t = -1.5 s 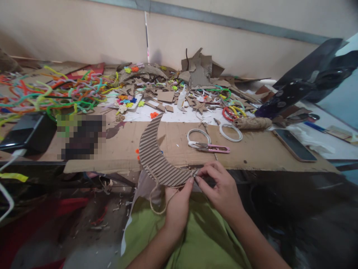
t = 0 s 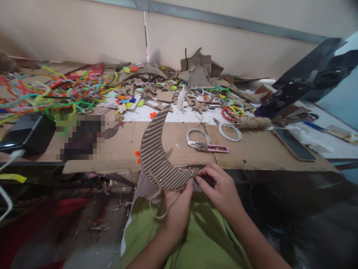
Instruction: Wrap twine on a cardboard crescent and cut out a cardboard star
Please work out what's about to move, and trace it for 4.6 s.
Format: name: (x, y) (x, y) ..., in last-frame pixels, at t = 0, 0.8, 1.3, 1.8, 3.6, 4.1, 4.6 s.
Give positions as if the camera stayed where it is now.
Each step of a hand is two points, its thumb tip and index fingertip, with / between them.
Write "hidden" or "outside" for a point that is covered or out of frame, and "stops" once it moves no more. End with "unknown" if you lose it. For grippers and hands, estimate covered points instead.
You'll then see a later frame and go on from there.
corrugated cardboard crescent with twine loop: (153, 155) (158, 156) (154, 156) (152, 158) (137, 140) (146, 101) (153, 84)
small cardboard star on twine: hidden hidden hidden hidden (253, 160) (259, 147) hidden
left hand: (192, 178)/(188, 174) (192, 180)/(189, 175) (193, 179)/(193, 176) (193, 177)/(193, 176) (184, 161)/(176, 153) (178, 124)/(172, 127) (177, 103)/(174, 111)
right hand: (199, 177)/(197, 180) (200, 177)/(200, 182) (200, 178)/(200, 183) (200, 178)/(200, 181) (251, 143)/(252, 149) (257, 133)/(258, 134) (241, 114)/(237, 117)

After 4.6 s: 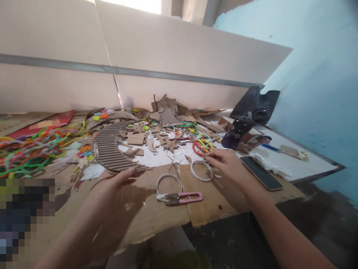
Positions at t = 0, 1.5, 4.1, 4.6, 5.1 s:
corrugated cardboard crescent with twine loop: (109, 150) (104, 146) hidden (102, 147) (101, 147)
small cardboard star on twine: hidden (157, 152) (142, 161) (141, 165) (140, 167)
left hand: (137, 165)/(138, 169) (127, 157)/(132, 159) unknown
right hand: (207, 157)/(205, 159) (163, 120)/(163, 119) (140, 143)/(142, 141) (137, 152)/(137, 155) (138, 156)/(137, 159)

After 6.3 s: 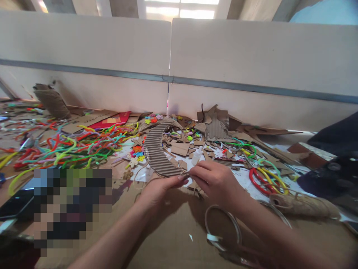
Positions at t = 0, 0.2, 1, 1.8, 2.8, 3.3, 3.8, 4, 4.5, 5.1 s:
corrugated cardboard crescent with twine loop: (155, 152) (154, 151) (154, 150) (159, 150) (160, 151) (160, 151) (162, 152) (163, 151) (166, 153) (166, 154)
left hand: (187, 176)/(187, 178) (187, 176)/(187, 174) (181, 177)/(184, 181) (185, 181)/(187, 182) (190, 182)/(190, 185) (188, 180)/(187, 185) (186, 182)/(187, 184) (187, 182)/(186, 183) (187, 182)/(186, 175) (188, 182)/(186, 177)
right hand: (193, 172)/(192, 178) (192, 172)/(191, 178) (194, 173)/(194, 176) (194, 180)/(195, 178) (190, 183)/(192, 181) (191, 182)/(192, 183) (192, 180)/(193, 184) (193, 182)/(194, 184) (192, 180)/(195, 185) (190, 182)/(195, 185)

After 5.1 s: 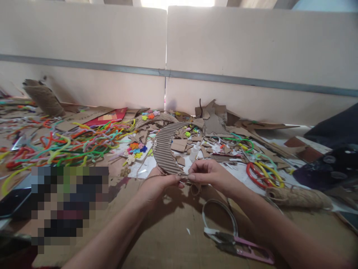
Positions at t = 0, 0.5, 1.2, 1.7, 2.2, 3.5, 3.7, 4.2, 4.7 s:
corrugated cardboard crescent with twine loop: (163, 150) (163, 148) (159, 146) (156, 146) (158, 146) (176, 119) (186, 116) (202, 130) (276, 108)
small cardboard star on twine: (195, 188) (195, 189) (196, 185) (196, 183) (195, 182) (224, 186) (238, 184) (256, 238) (331, 195)
left hand: (185, 178)/(183, 173) (183, 181)/(181, 177) (180, 174)/(180, 168) (178, 169)/(177, 169) (181, 167)/(178, 161) (162, 140)/(151, 136) (170, 142)/(157, 138) (169, 156)/(159, 148) (181, 164)/(175, 151)
right hand: (187, 178)/(192, 180) (185, 181)/(190, 181) (186, 174)/(189, 176) (189, 169)/(188, 166) (193, 161)/(191, 164) (243, 130)/(235, 120) (234, 115)/(238, 111) outside unknown

